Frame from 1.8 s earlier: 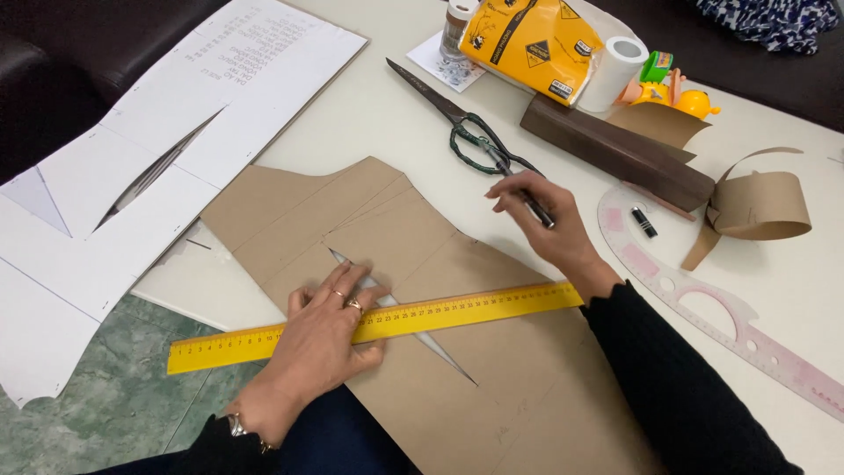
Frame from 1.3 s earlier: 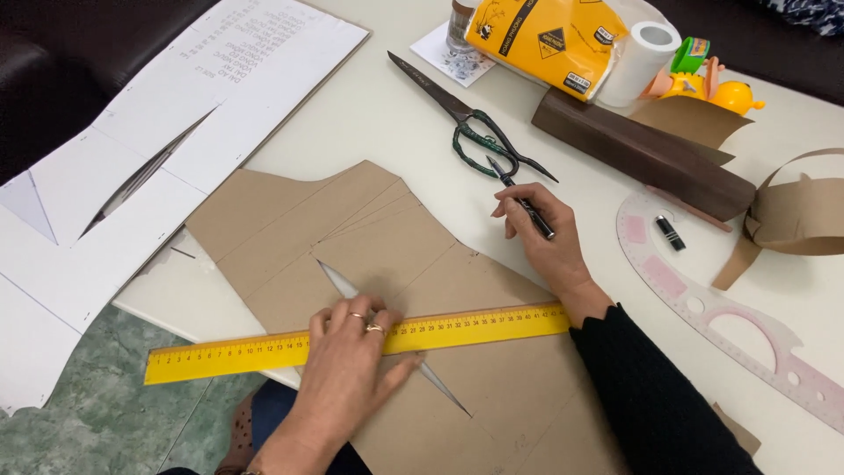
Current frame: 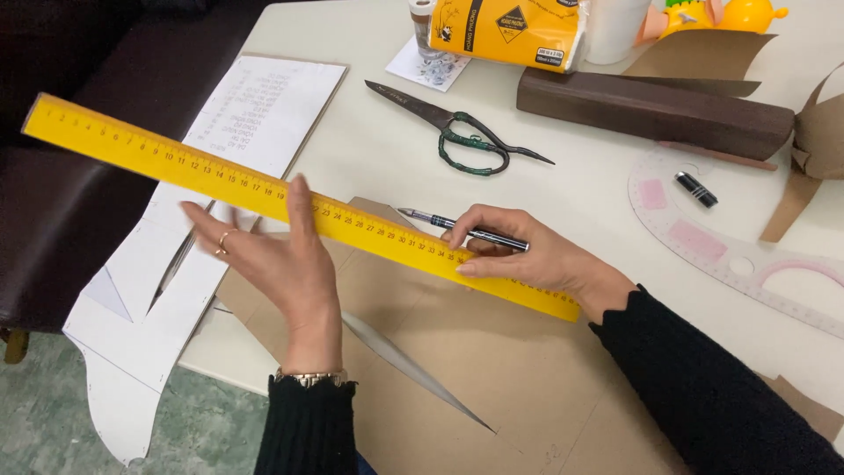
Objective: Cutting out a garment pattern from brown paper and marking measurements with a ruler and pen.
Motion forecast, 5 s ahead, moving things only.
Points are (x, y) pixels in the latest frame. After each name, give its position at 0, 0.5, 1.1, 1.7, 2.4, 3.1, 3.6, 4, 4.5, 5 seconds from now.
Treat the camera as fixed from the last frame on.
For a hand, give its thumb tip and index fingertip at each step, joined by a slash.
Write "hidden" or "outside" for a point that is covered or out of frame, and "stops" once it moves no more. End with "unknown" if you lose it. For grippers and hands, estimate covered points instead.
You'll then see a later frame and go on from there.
yellow straight ruler: (306, 211) (252, 235) (320, 211) (340, 193) (341, 197) (340, 199) (337, 203) (333, 193) stops
black pen: (464, 230) (503, 192) (520, 178) (528, 184) (526, 186) (522, 186) (522, 186) (527, 179) (535, 191) (533, 195)
left hand: (297, 179)/(208, 182) (205, 175)/(218, 187) (373, 222)/(367, 219) (402, 226)/(387, 213) (402, 231)/(392, 210) (400, 231)/(393, 216) (395, 223)/(396, 225) (386, 198)/(402, 208) (403, 208)/(391, 210) (405, 210)/(392, 210)
right hand: (458, 270)/(451, 254) (495, 190)/(479, 202) (513, 173)/(492, 164) (507, 179)/(503, 187) (510, 177)/(499, 190) (510, 176)/(493, 187) (509, 177)/(494, 189) (510, 171)/(502, 173) (505, 196)/(504, 198) (498, 203)/(495, 204)

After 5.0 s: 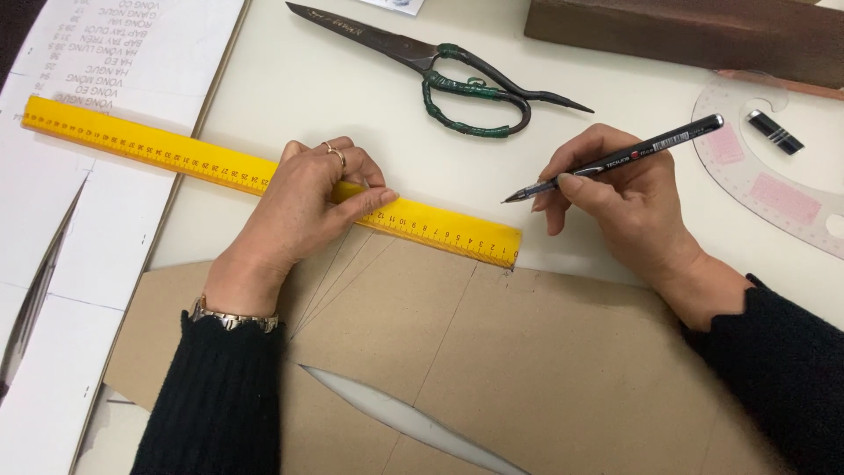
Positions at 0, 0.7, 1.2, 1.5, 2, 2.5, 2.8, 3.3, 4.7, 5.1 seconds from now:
yellow straight ruler: (274, 179) (272, 184) (267, 182) (262, 178) (197, 214) (201, 325) (181, 385) (382, 420) (481, 437) (482, 431)
black pen: (615, 160) (619, 159) (617, 158) (622, 155) (632, 139) (650, 145) (637, 151) (597, 184) (554, 187) (547, 199)
left hand: (396, 198)/(375, 200) (396, 200)/(377, 200) (395, 199)/(377, 200) (391, 183)/(374, 188) (367, 145)/(331, 151) (160, 110)/(176, 188) outside (416, 435)/(393, 399) (541, 368)/(495, 318) (541, 366)/(496, 317)
right hand: (556, 176)/(546, 177) (568, 188)/(555, 189) (568, 190)/(556, 191) (570, 179)/(556, 182) (590, 123)/(553, 124) (617, 128)/(567, 131) (600, 141)/(556, 146) (553, 175)/(527, 173) (528, 209)/(527, 217) (525, 216)/(525, 226)

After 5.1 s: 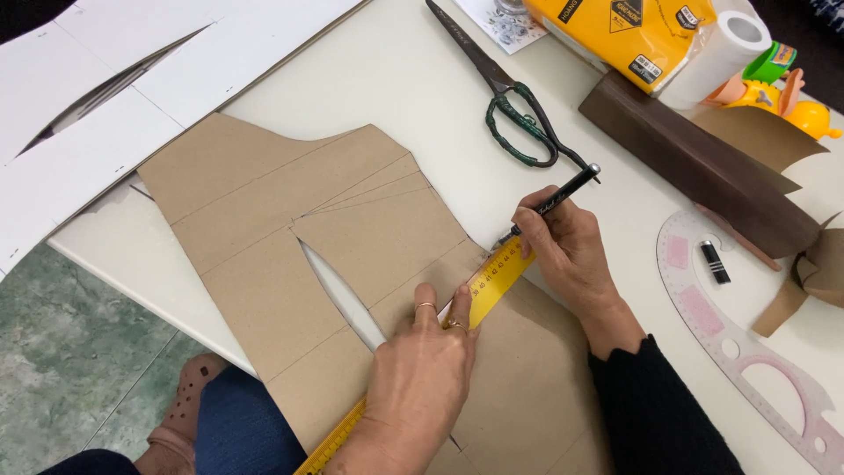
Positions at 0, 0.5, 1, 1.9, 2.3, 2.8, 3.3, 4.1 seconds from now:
yellow straight ruler: (409, 359) (410, 348) (406, 347) (402, 346) (402, 344) (212, 350) (455, 60) (466, 89)
black pen: (542, 210) (549, 208) (545, 210) (539, 215) (540, 214) (521, 226) (555, 194) (559, 189)
left hand: (475, 336)/(460, 288) (472, 340)/(461, 288) (474, 339)/(460, 288) (462, 340)/(461, 287) (464, 338)/(459, 286) (417, 312)/(442, 254) (373, 307)/(364, 253) (362, 310)/(361, 259)
right hand: (522, 213)/(517, 224) (528, 207)/(521, 221) (524, 210)/(517, 226) (513, 219)/(512, 242) (516, 215)/(510, 232) (490, 249)/(478, 223) (527, 202)/(554, 177) (563, 220)/(553, 160)

